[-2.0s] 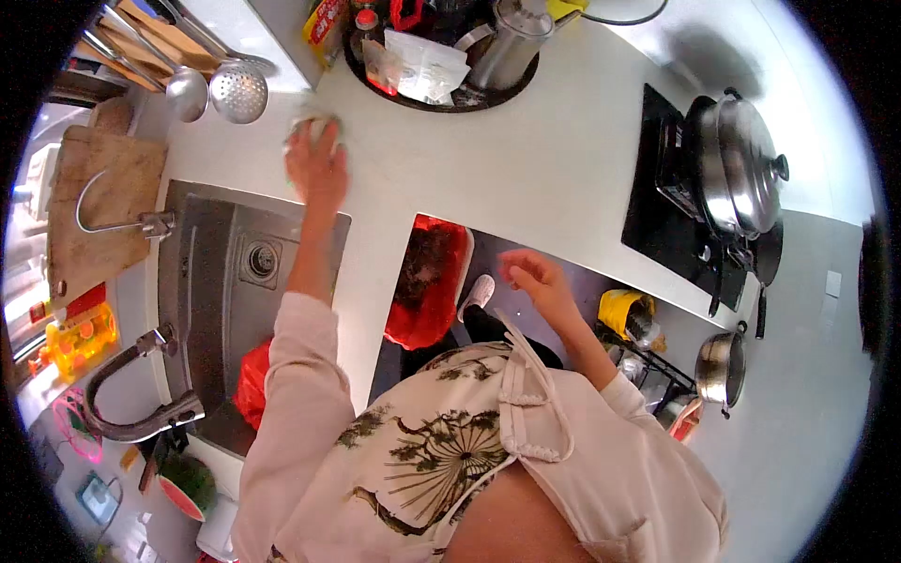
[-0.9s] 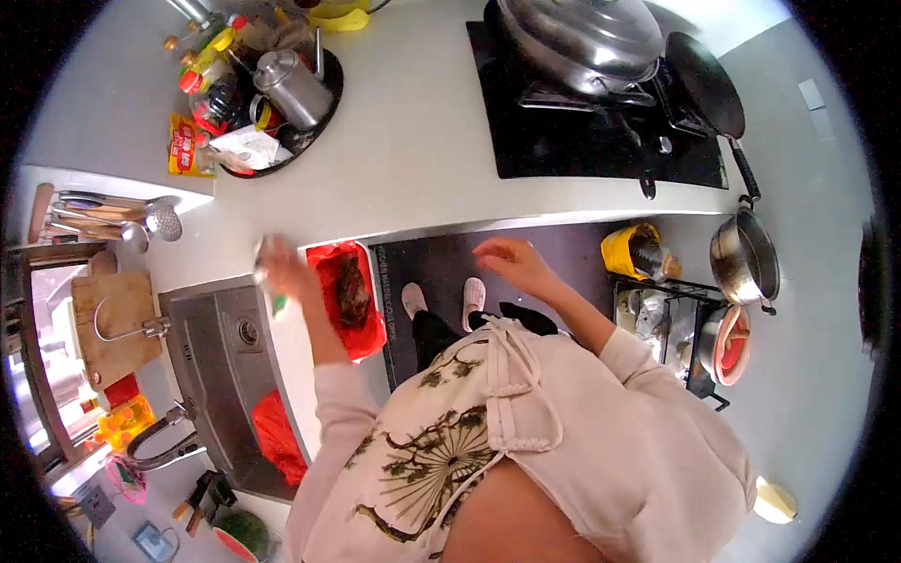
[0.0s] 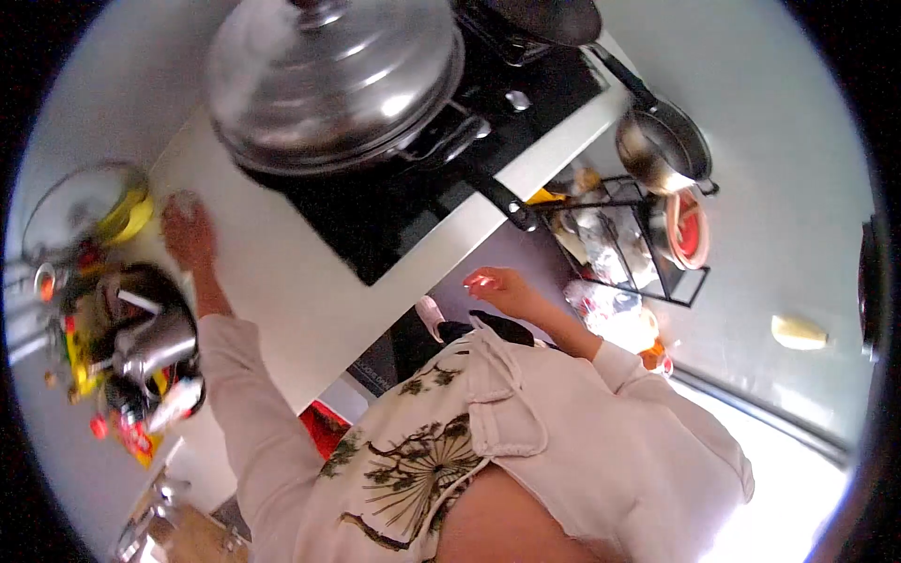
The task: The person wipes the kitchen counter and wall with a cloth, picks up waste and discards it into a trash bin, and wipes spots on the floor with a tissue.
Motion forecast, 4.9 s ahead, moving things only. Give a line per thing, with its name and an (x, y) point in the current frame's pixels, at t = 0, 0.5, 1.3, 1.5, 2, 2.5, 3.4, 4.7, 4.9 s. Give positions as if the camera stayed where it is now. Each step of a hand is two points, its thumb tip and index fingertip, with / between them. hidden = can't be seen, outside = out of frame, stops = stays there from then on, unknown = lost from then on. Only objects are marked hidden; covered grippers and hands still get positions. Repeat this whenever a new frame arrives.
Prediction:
beige cloth with green trim: (183, 214) (293, 282) (540, 235) (465, 274) (231, 331) outside outside outside outside
black frying pan: (546, 17) (546, 17) (546, 17) (546, 17) outside (620, 7) (626, 14) (617, 12) (617, 12)
left hand: (203, 209)/(179, 201) (313, 287)/(285, 267) (536, 243)/(519, 220) (472, 282)/(446, 268) (236, 341)/(203, 362) unknown
right hand: (474, 291)/(470, 285) (514, 262)/(505, 258) (647, 198)/(637, 193) (670, 125)/(657, 114) (624, 97)/(618, 95) (670, 113)/(662, 108) (683, 128)/(677, 120) (677, 125)/(669, 116) (676, 125)/(667, 117)

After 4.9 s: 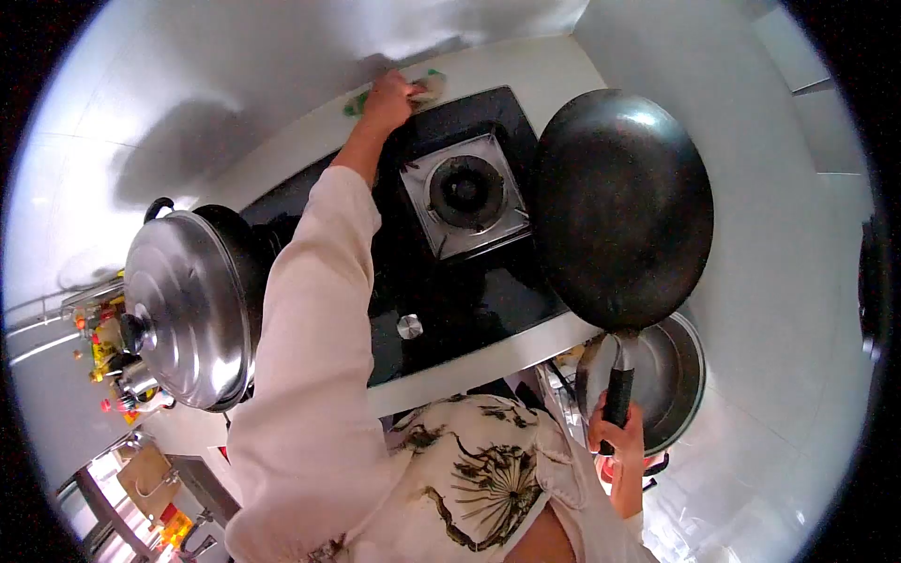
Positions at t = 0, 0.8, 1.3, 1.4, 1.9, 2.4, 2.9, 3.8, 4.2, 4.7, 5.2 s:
beige cloth with green trim: (404, 93) (327, 109) (352, 33) (318, 7) (397, 118) (485, 419) (403, 491) (355, 550) (321, 536) (218, 462) (284, 549)
black frying pan: (622, 210) (614, 211) (569, 203) (534, 195) (477, 186) (427, 187) (427, 187) (427, 187) (427, 187) hidden hidden
left hand: (402, 102)/(413, 88) (335, 112)/(339, 109) (344, 45)/(339, 27) (307, 8)/outside (319, 148)/(315, 84) (421, 417)/(457, 394) (383, 494)/(379, 474) (351, 549)/(353, 547) (353, 554)/(342, 552) outside (407, 561)/(405, 559)
right hand: (593, 430)/(600, 405) (591, 424)/(600, 404) (576, 420)/(581, 404) (568, 413)/(571, 398) (552, 374)/(542, 376) (567, 451)/(580, 406) (406, 489)/(400, 477) (331, 525)/(320, 512) (307, 521)/(310, 518) (222, 472)/(206, 456) (301, 550)/(290, 556)

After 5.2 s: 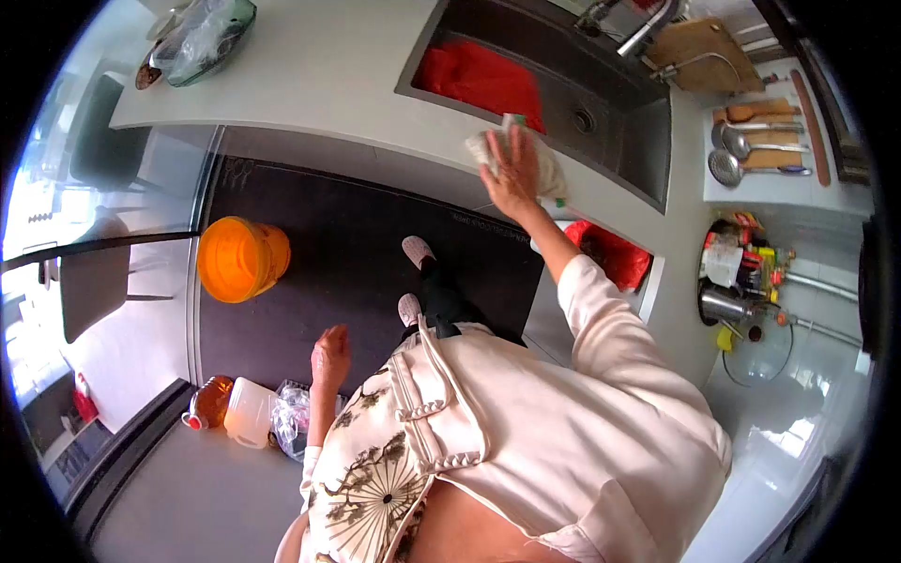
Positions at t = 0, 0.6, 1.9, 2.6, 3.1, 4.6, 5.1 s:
beige cloth with green trim: (521, 155) (396, 70) (508, 189) (189, 351) (131, 392) (78, 387) (72, 378)
left hand: (344, 340)/(345, 332) (340, 320)/(342, 317) (310, 405)/(306, 399) (205, 402)/(197, 394) (123, 428)/(122, 423) (66, 395)/(67, 391) (60, 390)/(62, 387)
right hand: (481, 166)/(493, 132) (363, 62)/(360, 60) (495, 194)/(489, 186) (168, 377)/(168, 381) (101, 384)/(103, 387) (60, 372)/(63, 368) (60, 385)/(64, 383)

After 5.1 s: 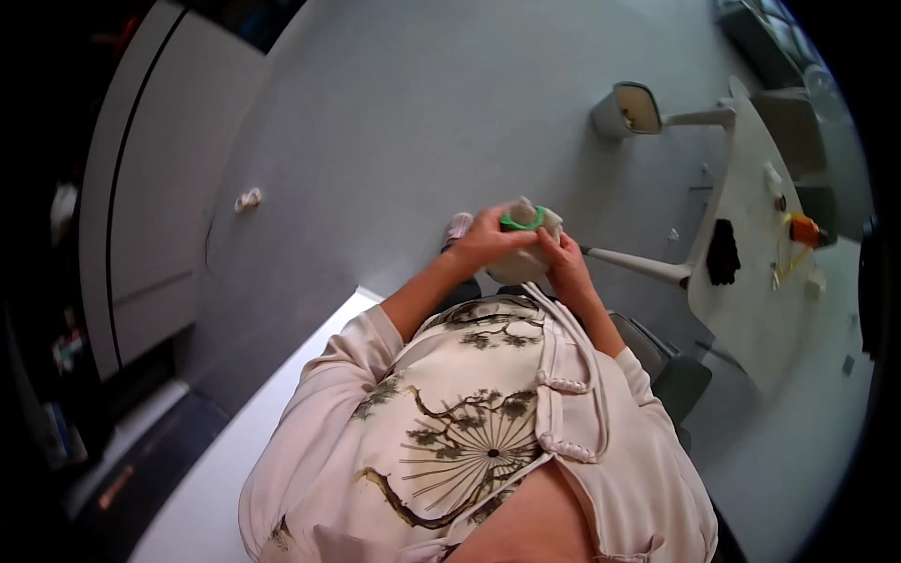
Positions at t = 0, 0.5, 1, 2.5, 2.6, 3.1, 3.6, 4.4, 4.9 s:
beige cloth with green trim: (522, 242) (702, 205) (729, 216) stops
crumpled white tissue: (773, 176) (773, 176) (773, 176) (779, 173) (775, 175) (742, 144) (713, 193) (696, 204) (681, 184)
dark brown cloth: (722, 252) (722, 252) (731, 259) (745, 284) stops
left hand: (534, 239)/(535, 218) (573, 140)/(569, 136) (638, 119)/(639, 117) (769, 172)/(778, 183) (766, 177)/(774, 186) (739, 140)/(742, 145) (717, 194)/(718, 200) (700, 201)/(700, 209) (686, 177)/(686, 185)
right hand: (547, 231)/(535, 226) (735, 213)/(722, 200) (741, 230)/(753, 249) (667, 204)/(686, 232) (666, 195)/(685, 223) (615, 220)/(621, 239) (563, 250)/(558, 260) (514, 242)/(506, 247) (493, 243)/(484, 243)

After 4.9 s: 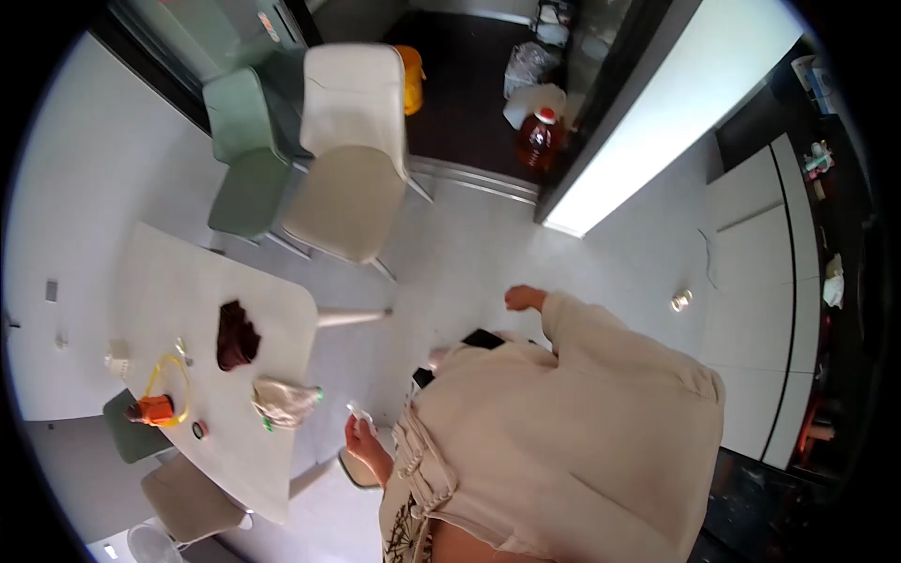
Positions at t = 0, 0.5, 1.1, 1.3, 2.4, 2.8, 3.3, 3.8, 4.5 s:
crumpled white tissue: (360, 414) (451, 448) (500, 490) (546, 499) (645, 543) outside outside outside outside
left hand: (364, 423)/(357, 415) (440, 448)/(431, 442) (498, 477)/(491, 471) (541, 482)/(533, 478) (642, 530)/(639, 529) (604, 555)/(600, 555) outside outside outside
right hand: (506, 308)/(510, 306) (563, 324)/(560, 319) (599, 321)/(593, 314) (601, 338)/(592, 332) (607, 493)/(599, 492) (582, 514)/(573, 512) (521, 557)/(513, 551) outside outside

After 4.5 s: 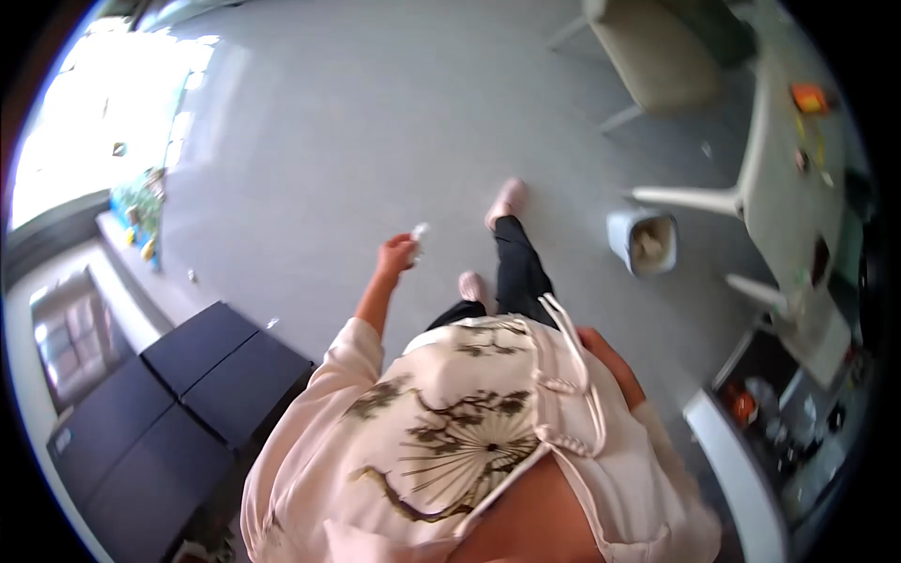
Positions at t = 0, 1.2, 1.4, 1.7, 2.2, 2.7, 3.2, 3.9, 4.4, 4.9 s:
crumpled white tissue: (417, 241) (423, 108) (424, 93) (430, 72) (351, 72) (458, 44) (475, 54) (484, 108) (505, 125) (472, 178)
left hand: (418, 244)/(419, 239) (421, 107)/(422, 106) (422, 94)/(423, 91) (427, 74)/(428, 70) (354, 75)/(349, 73) (454, 54)/(457, 50) (471, 64)/(476, 61) (473, 110)/(485, 110) (496, 123)/(505, 124) (462, 175)/(466, 177)
right hand: (563, 355)/(559, 348) (519, 158)/(519, 159) (521, 139)/(521, 140) (512, 108)/(512, 107) (526, 114)/(525, 112) (534, 150)/(536, 146) (539, 182)/(542, 176) (542, 170)/(544, 166) (546, 179)/(549, 176) unknown

